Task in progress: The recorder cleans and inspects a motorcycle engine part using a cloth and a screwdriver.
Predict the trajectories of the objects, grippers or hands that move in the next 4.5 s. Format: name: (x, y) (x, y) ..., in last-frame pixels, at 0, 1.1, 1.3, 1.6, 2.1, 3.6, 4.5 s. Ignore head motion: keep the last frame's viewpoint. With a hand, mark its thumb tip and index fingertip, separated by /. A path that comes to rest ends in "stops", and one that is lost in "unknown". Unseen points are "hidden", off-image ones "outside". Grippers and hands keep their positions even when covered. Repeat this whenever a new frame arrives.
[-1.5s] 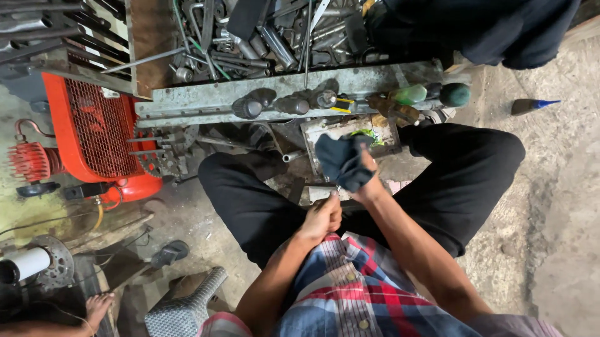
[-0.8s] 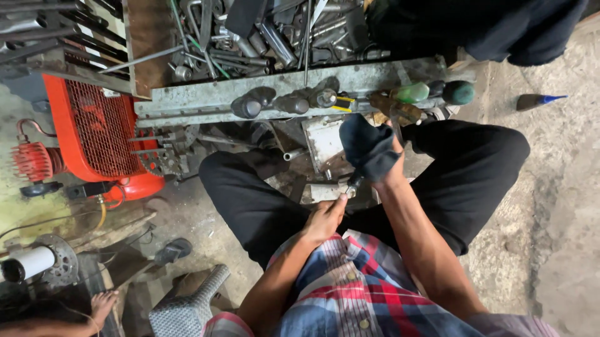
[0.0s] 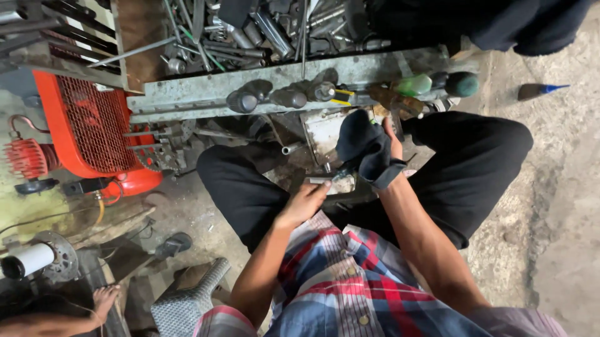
dark blue-grey cloth: (366, 148) (351, 165) (343, 179) (326, 180) (331, 182) (335, 189) (313, 181)
screwdriver with dark green handle: (349, 169) (358, 159) (332, 157) (323, 166) (320, 168) (317, 171) (313, 167)
left hand: (327, 185)/(319, 202) (334, 188)/(333, 186) (317, 165)/(304, 142) (316, 155)/(305, 152) (290, 149)/(285, 153) (285, 157)/(283, 155) (286, 151)/(288, 155)
right hand: (386, 119)/(355, 121) (361, 136)/(351, 146) (332, 163)/(330, 164) (314, 183)/(322, 171) (324, 185)/(329, 169) (333, 174)/(327, 176) (318, 183)/(307, 154)

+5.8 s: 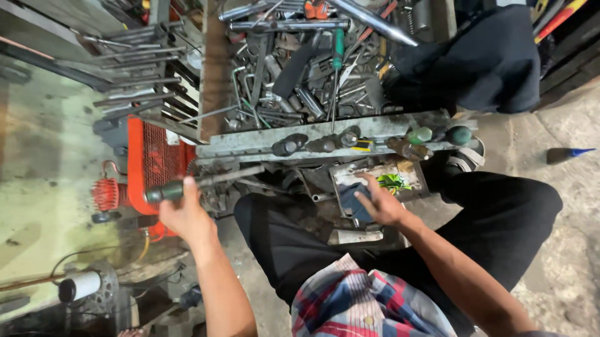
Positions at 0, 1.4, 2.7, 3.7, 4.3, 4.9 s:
dark blue-grey cloth: (355, 202) (357, 200) (294, 182) (265, 133) (287, 116) (245, 147)
screwdriver with dark green handle: (199, 183) (330, 63) stops
left hand: (189, 178)/(182, 178) (291, 174)/(286, 174) (271, 202)/(251, 195) (267, 125)/(249, 110) (285, 123)/(281, 95) (240, 147)/(246, 132)
right hand: (359, 194)/(360, 172) (358, 189)/(360, 183) (298, 188)/(296, 188) (349, 193)/(342, 195) (355, 201)/(351, 201) (354, 202)/(350, 204)

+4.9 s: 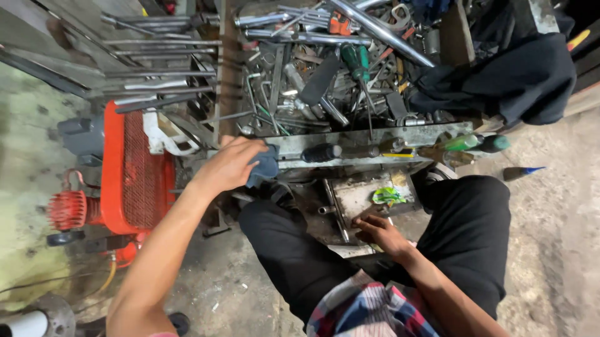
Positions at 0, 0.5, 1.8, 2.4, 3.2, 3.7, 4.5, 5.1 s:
dark blue-grey cloth: (262, 164) (286, 157) (211, 168) (223, 171) (298, 177) (221, 175) (175, 200) (288, 139)
left hand: (256, 164)/(266, 148) (275, 159)/(278, 139) (206, 167)/(193, 155) (224, 166)/(210, 162) (303, 172)/(287, 176) (232, 172)/(221, 184) (182, 196)/(167, 211) (296, 153)/(279, 121)
right hand: (359, 221)/(353, 223) (349, 230)/(345, 229) (346, 229)/(342, 227) (351, 226)/(347, 225) (348, 232)/(345, 231) (349, 230)/(347, 228) (348, 227)/(346, 225) (343, 227)/(342, 225)

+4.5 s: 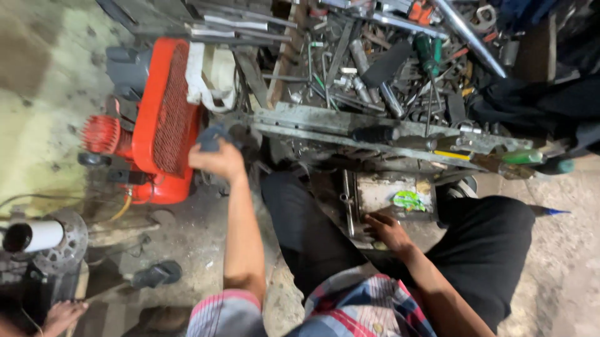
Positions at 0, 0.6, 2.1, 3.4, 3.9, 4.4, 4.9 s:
dark blue-grey cloth: (216, 139) (346, 109) (306, 115) (241, 125) (327, 148) (335, 146) (315, 118)
left hand: (223, 138)/(206, 148) (350, 125)/(344, 88) (297, 105)/(303, 96) (235, 112)/(250, 106) (306, 137)/(308, 127) (283, 150)/(315, 124) (319, 122)/(298, 98)
right hand: (369, 217)/(366, 215) (366, 214)/(364, 213) (375, 218)/(370, 217) (366, 213)/(363, 207) (335, 182)/(352, 145) (349, 159)/(348, 140) (350, 192)/(351, 178)

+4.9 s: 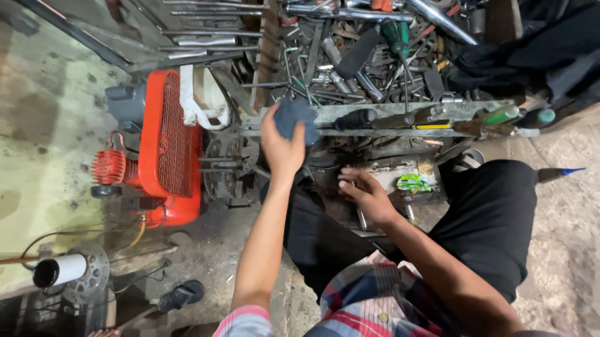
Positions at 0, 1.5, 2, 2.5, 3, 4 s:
dark blue-grey cloth: (295, 120) (274, 105) (319, 92) (296, 109) (226, 134) (247, 129)
left hand: (300, 123)/(276, 105) (278, 108)/(264, 99) (318, 96)/(304, 81) (295, 111)/(279, 112) (233, 139)/(223, 144) (250, 128)/(230, 117)
right hand: (344, 185)/(343, 172) (361, 200)/(354, 200) (360, 202)/(354, 201) (357, 202)/(351, 201) (353, 209)/(348, 208) (356, 209)/(350, 208)

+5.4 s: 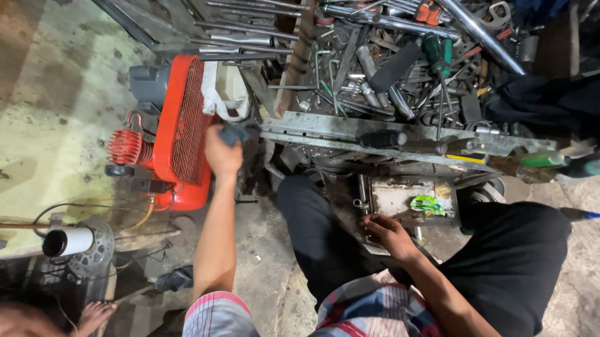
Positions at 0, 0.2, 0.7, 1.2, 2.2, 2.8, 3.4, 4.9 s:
dark blue-grey cloth: (232, 136) (230, 148) (235, 141) (331, 167) (276, 151) (305, 124) (348, 129) hidden
left hand: (240, 138)/(220, 130) (239, 147)/(220, 144) (239, 137)/(225, 141) (324, 157)/(313, 161) (270, 137)/(261, 150) (315, 130)/(288, 113) (345, 139)/(350, 107) (283, 116)/(282, 113)

